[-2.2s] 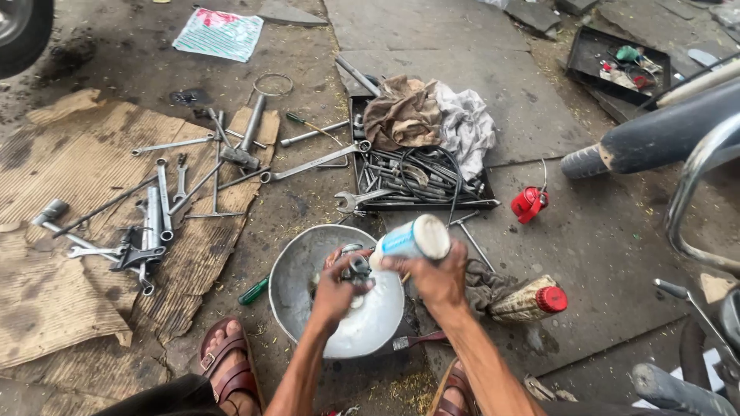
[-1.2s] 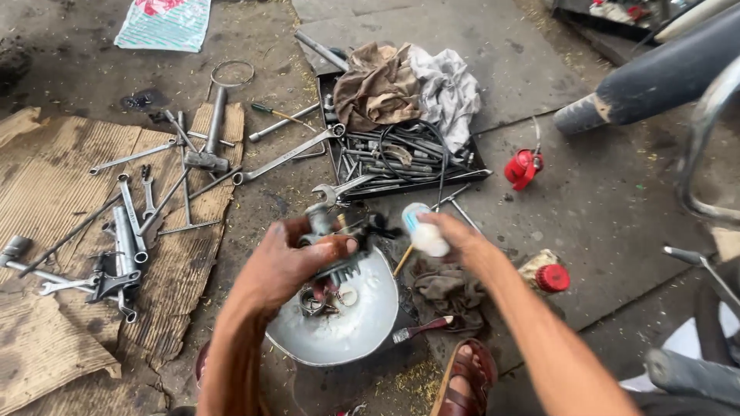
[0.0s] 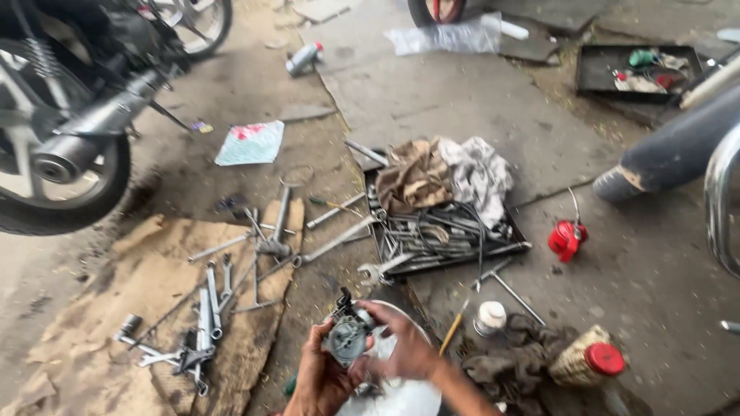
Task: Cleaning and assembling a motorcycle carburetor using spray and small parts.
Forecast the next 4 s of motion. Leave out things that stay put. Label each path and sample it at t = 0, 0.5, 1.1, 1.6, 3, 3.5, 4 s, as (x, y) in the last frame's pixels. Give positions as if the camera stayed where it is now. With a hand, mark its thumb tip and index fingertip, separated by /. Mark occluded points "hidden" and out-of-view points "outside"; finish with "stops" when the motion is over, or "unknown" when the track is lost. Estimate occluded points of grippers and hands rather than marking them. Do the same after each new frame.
grey metal carburetor body: (348, 335) (385, 345) (363, 363) (337, 360) hidden (320, 394) (313, 392)
left hand: (330, 319)/(359, 324) (315, 336)/(294, 359) (329, 355)/(336, 372) (313, 373)/(324, 342) unknown
right hand: (355, 365)/(358, 301) (369, 343)/(378, 344) (367, 357)/(360, 314) (349, 353)/(348, 320) (369, 368)/(368, 337) (358, 347)/(349, 340) (329, 400)/(324, 367)

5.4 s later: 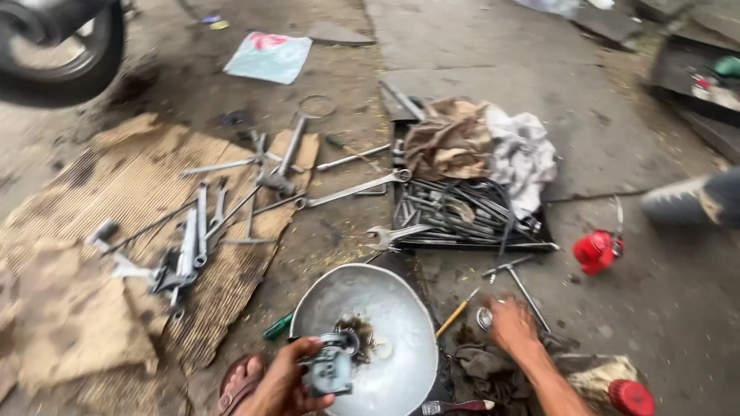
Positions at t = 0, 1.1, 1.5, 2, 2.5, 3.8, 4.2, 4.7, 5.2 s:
white plastic bottle with blue label: (487, 317) (479, 306) (479, 306) (479, 305) (478, 306) (480, 306) (480, 306) (485, 310) (450, 308)
grey metal carburetor body: (331, 366) outside outside outside outside outside outside outside (371, 361)
left hand: (312, 342)/(320, 347) outside outside outside outside outside outside outside (377, 357)/(359, 343)
right hand: (493, 330)/(484, 301) (490, 317)/(484, 294) (489, 318)/(483, 294) (488, 316)/(485, 294) (487, 317)/(483, 294) (486, 315)/(485, 295) (484, 315)/(485, 294) (491, 310)/(501, 293) (458, 313)/(458, 276)

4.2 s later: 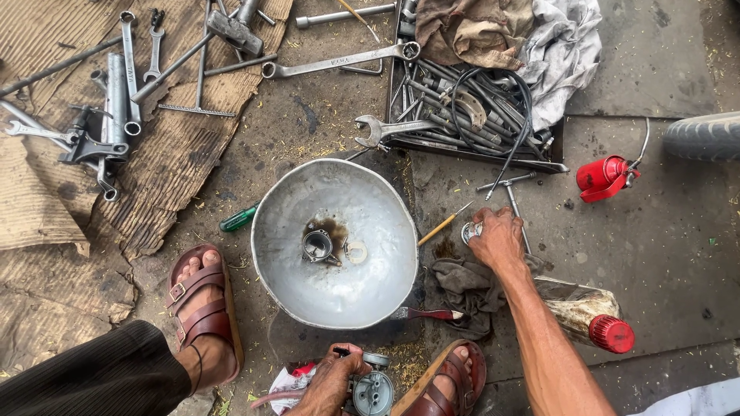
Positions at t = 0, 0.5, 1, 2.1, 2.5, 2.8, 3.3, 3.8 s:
white plastic bottle with blue label: (473, 232) (479, 238) (483, 233) (444, 262) (451, 250) (461, 225) (475, 232) (479, 230)
grey metal carburetor body: (371, 387) (376, 372) (355, 294) (351, 303) (351, 293) (351, 280) (320, 259) (320, 241)
left hand: (362, 363)/(359, 357) (367, 346)/(366, 352) (363, 290)/(341, 272) (359, 318)/(349, 303) (367, 312)/(353, 293) (369, 299)/(350, 272) (326, 239)/(292, 229) (297, 202)/(306, 234)
right hand: (472, 240)/(476, 218) (483, 238)/(496, 220) (492, 263)/(489, 211) (418, 305)/(434, 270) (425, 287)/(442, 255) (458, 234)/(452, 222) (481, 239)/(489, 223) (305, 298)/(317, 218)

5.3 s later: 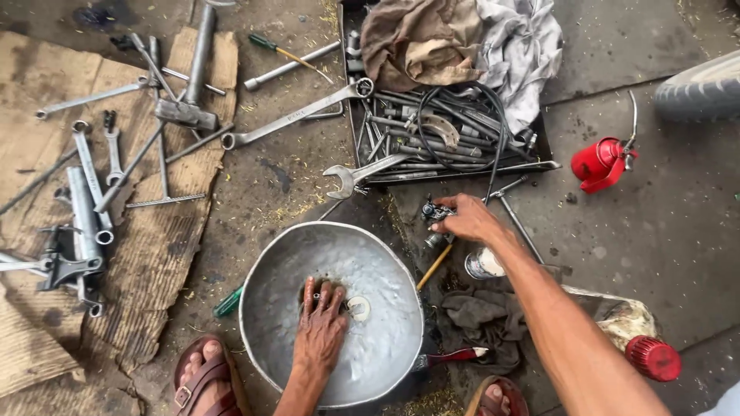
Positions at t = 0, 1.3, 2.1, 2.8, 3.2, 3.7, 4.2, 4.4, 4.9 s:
white plastic bottle with blue label: (486, 263) (486, 263) (486, 263) (486, 263) (480, 249) (491, 260) (434, 365) (441, 363) (437, 384)
small brass carburetor jet: hidden (310, 315) (331, 384) (331, 328) (326, 311) (316, 318) (330, 331) (333, 320) (330, 328)
left hand: (340, 321)/(338, 318) (306, 315)/(308, 303) (320, 397)/(312, 388) (320, 333)/(314, 328) (318, 312)/(325, 320) (308, 322)/(319, 315) (331, 336)/(329, 313) (320, 334)/(318, 302) (321, 336)/(318, 306)
right hand: (435, 231)/(437, 202) (318, 329)/(314, 316) (344, 390)/(331, 380) (427, 287)/(423, 272) (491, 245)/(481, 231) (521, 273)/(481, 245) (408, 411)/(416, 350) (418, 391)/(427, 355) (405, 401)/(419, 363)

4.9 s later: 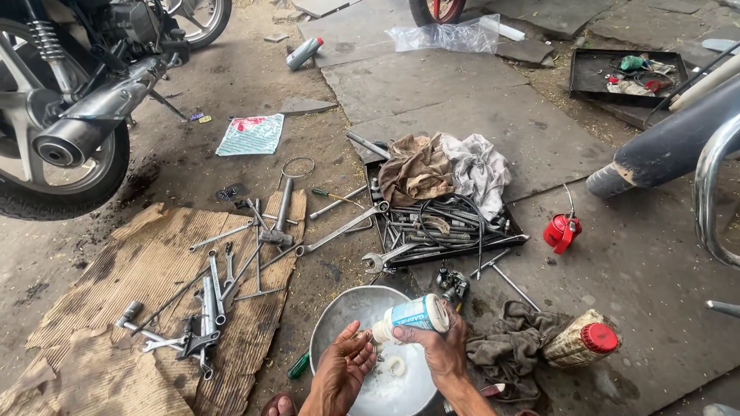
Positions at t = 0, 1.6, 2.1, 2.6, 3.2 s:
white plastic bottle with blue label: (413, 319) (475, 311) (480, 329) hidden hidden
small brass carburetor jet: (364, 335) hidden hidden hidden (485, 141)
right hand: (397, 330)/(406, 316) (478, 321)/(474, 295) (466, 289)/(476, 271) (454, 276)/(461, 261) (448, 284)/(454, 274)

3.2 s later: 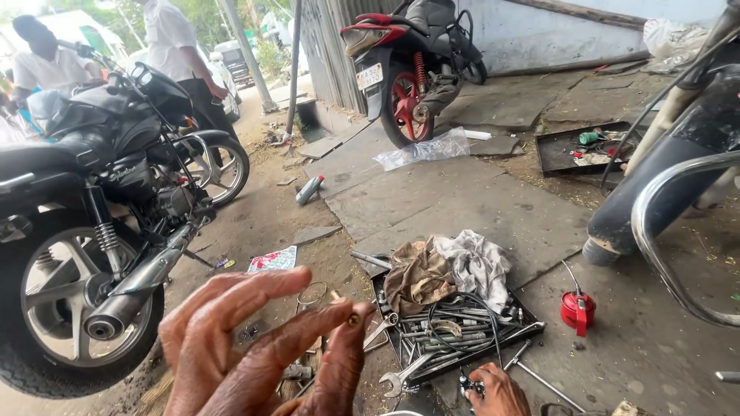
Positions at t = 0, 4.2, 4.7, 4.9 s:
small brass carburetor jet: (353, 319) outside outside outside
left hand: (354, 322)/(337, 308) outside/(371, 409) outside outside/(369, 413)

